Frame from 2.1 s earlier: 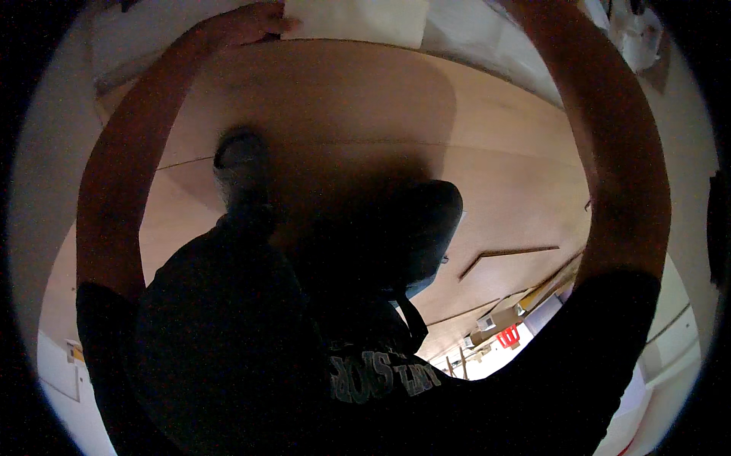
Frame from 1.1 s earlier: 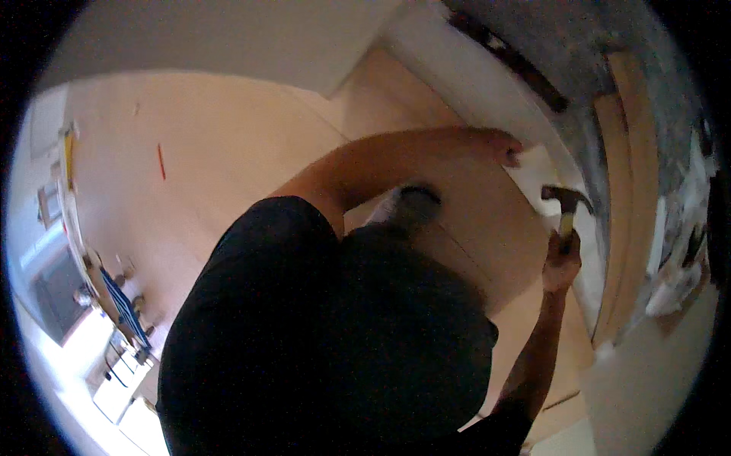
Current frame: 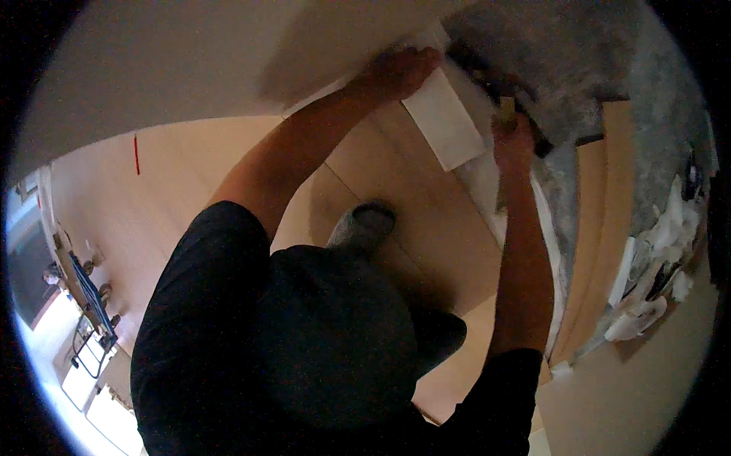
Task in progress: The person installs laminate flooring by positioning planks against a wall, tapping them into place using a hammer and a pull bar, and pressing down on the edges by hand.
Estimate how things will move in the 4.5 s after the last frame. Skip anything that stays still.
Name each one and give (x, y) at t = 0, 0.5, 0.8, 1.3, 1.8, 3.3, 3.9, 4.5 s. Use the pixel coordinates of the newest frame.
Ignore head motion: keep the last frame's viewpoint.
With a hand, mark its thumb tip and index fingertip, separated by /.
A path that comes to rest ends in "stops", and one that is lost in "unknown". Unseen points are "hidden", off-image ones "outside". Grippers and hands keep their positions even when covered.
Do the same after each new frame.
white tapping block: (443, 119) (443, 109) (450, 112) (440, 109) (448, 113) (430, 218) stops
claw hammer with yellow handle: (507, 112) (497, 94) (502, 99) (521, 78) (495, 94) (471, 334) (468, 333) (438, 279)
dark metal pull bar: (493, 84) (493, 84) (493, 84) (493, 84) (493, 84) (508, 102) (490, 252) (139, 236)
left hand: (431, 68)/(433, 56) (427, 63)/(430, 58) (428, 63)/(436, 57) (427, 61)/(426, 54) (431, 65)/(433, 56) (470, 64)/(473, 54) (479, 166)/(478, 164) (116, 229)/(114, 225)
right hand: (492, 118)/(510, 114) (491, 106)/(499, 90) (495, 108)/(505, 100) (500, 93)/(507, 77) (498, 97)/(503, 83) (444, 334)/(463, 330) (454, 332)/(467, 327) (422, 282)/(442, 266)

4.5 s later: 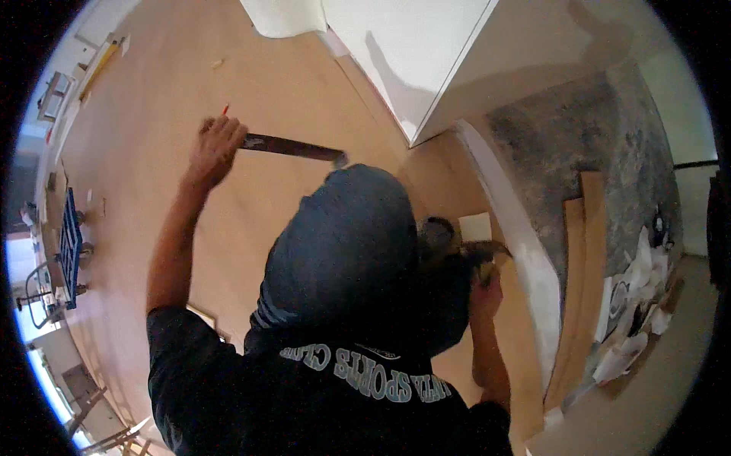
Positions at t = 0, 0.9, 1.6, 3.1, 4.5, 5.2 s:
claw hammer with yellow handle: (485, 270) (445, 229) (444, 231) (324, 179) (306, 176) (289, 151)
dark metal pull bar: (286, 147) (314, 149) (347, 115) (337, 130) (330, 133) (325, 113)
left hand: (235, 140)/(239, 133) (338, 145)/(348, 134) (339, 129)/(343, 112) (361, 121)/(371, 109) (355, 126)/(367, 101) (352, 98)/(358, 86)
right hand: (475, 271)/(487, 262) (434, 235)/(446, 224) (436, 233)/(449, 223) (312, 184)/(330, 181) (295, 179)/(311, 175) (287, 149)/(297, 149)

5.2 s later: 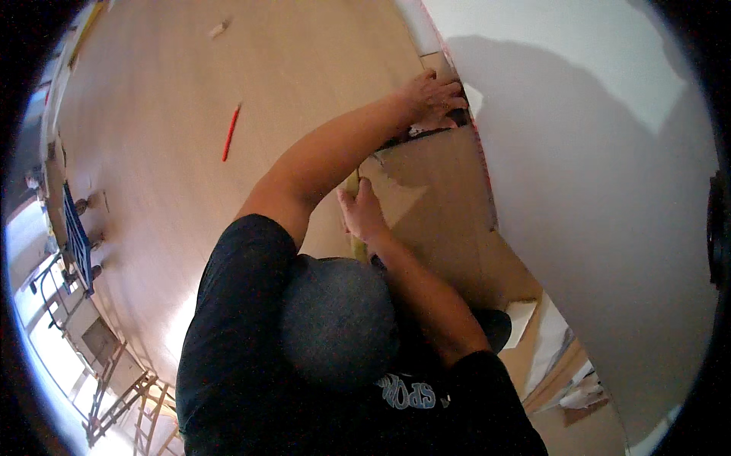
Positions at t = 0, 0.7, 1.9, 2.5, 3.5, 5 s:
claw hammer with yellow handle: (353, 185) (357, 186) (478, 187) (466, 168) (393, 175) (482, 374)
dark metal pull bar: (409, 136) (400, 134) (416, 121) (423, 123) (402, 124) (472, 213)
left hand: (452, 124)/(464, 105) (448, 119)/(461, 98) (432, 96)/(454, 79) (441, 108)/(455, 81) (452, 111)/(457, 78) (420, 145)/(415, 128)
right hand: (351, 184)/(363, 181) (356, 182)/(367, 180) (467, 200)/(481, 189) (449, 176)/(471, 159) (377, 173)/(384, 168) (476, 372)/(473, 373)

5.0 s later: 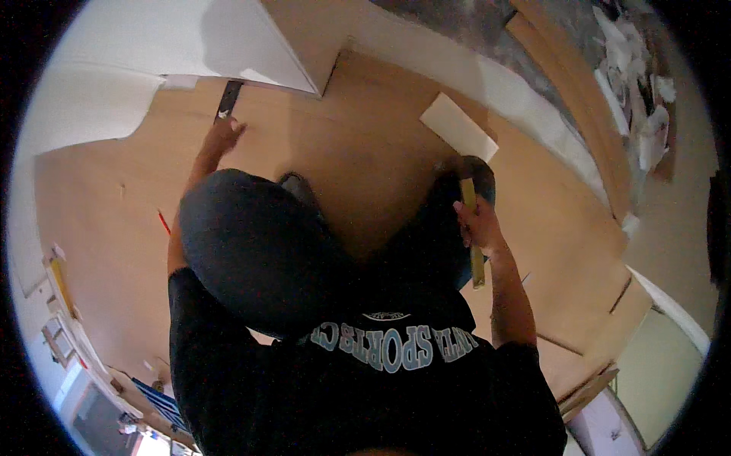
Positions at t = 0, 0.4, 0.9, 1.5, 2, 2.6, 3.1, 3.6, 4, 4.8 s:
white tapping block: (459, 128) (459, 128) (459, 128) (463, 133) (459, 83) (465, 81) (465, 85) (460, 84) (510, 110) (544, 138)
claw hammer with yellow handle: (468, 198) (472, 195) (508, 229) (515, 242) (508, 221) (514, 61) (537, 73) (559, 86) (576, 97) (570, 120)
left hand: (244, 127)/(235, 125) (347, 189)/(343, 193) (427, 147)/(436, 126) (433, 114)/(462, 93) (428, 86)/(441, 52) (428, 84)/(439, 51) (420, 86)/(430, 53) (420, 82)/(430, 51) (482, 107)/(495, 80) (528, 147)/(538, 132)
right hand: (456, 202)/(461, 207) (451, 201)/(454, 201) (484, 233)/(487, 235) (501, 257)/(501, 264) (495, 241)/(499, 246) (514, 65)/(516, 55) (510, 59)/(511, 48) (511, 67)/(512, 60) (576, 95)/(579, 86) (579, 134)/(580, 124)

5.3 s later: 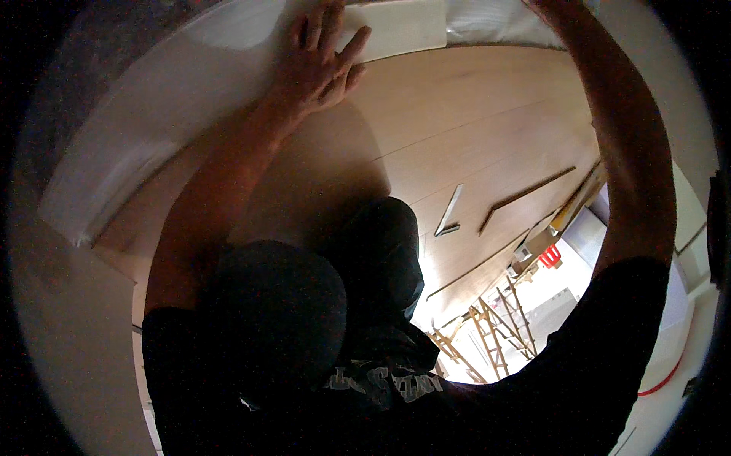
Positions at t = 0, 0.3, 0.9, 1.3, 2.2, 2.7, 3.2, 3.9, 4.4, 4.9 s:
white tapping block: (391, 27) (401, 26) (376, 14) (171, 146) hidden hidden hidden hidden hidden hidden
claw hammer with yellow handle: outside outside (418, 233) (427, 221) (445, 211) stops
left hand: (362, 69)/(367, 29) (358, 65)/(369, 28) (330, 28)/(321, 2) (157, 218)/(152, 204) (147, 171)/(136, 142) (332, 47)/(331, 37) outside outside (536, 23)/(546, 20) outside
right hand: outside (458, 14)/outside (398, 222)/(405, 225) (413, 206)/(422, 201) (413, 220)/(429, 220) (397, 232)/(414, 228) (404, 225)/(419, 222) (526, 91)/(531, 98) (522, 93)/(530, 99) (518, 93)/(526, 98)

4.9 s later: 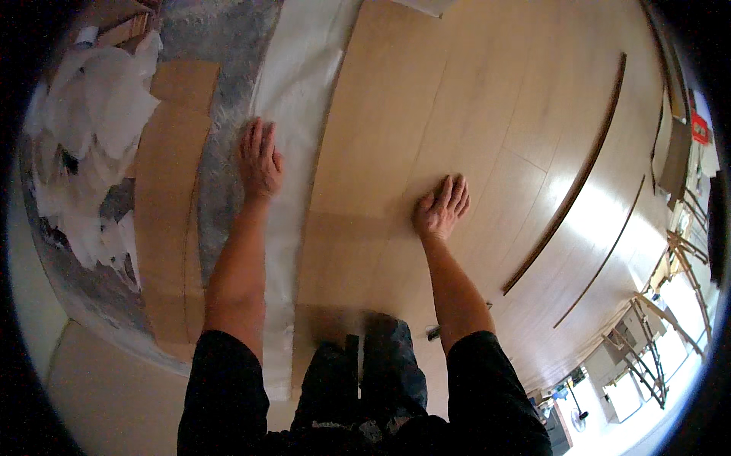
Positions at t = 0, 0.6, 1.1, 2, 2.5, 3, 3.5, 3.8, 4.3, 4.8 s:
left hand: (275, 148)/(273, 124) (279, 162)/(275, 140) (278, 155)/(277, 133) (285, 159)/(283, 131) (294, 161)/(288, 132) (299, 152)/(286, 125) (282, 180)/(271, 161) (364, 367)/(357, 361) (398, 403)/(400, 389) (391, 402)/(387, 393)
right hand: (432, 193)/(450, 176) (243, 114)/(250, 59) (381, 133)/(391, 102) (358, 115)/(365, 83) (352, 110)/(361, 78) (371, 182)/(377, 152) (376, 177)/(372, 151) (376, 165)/(372, 139) (448, 266)/(447, 255) (425, 301)/(432, 303)

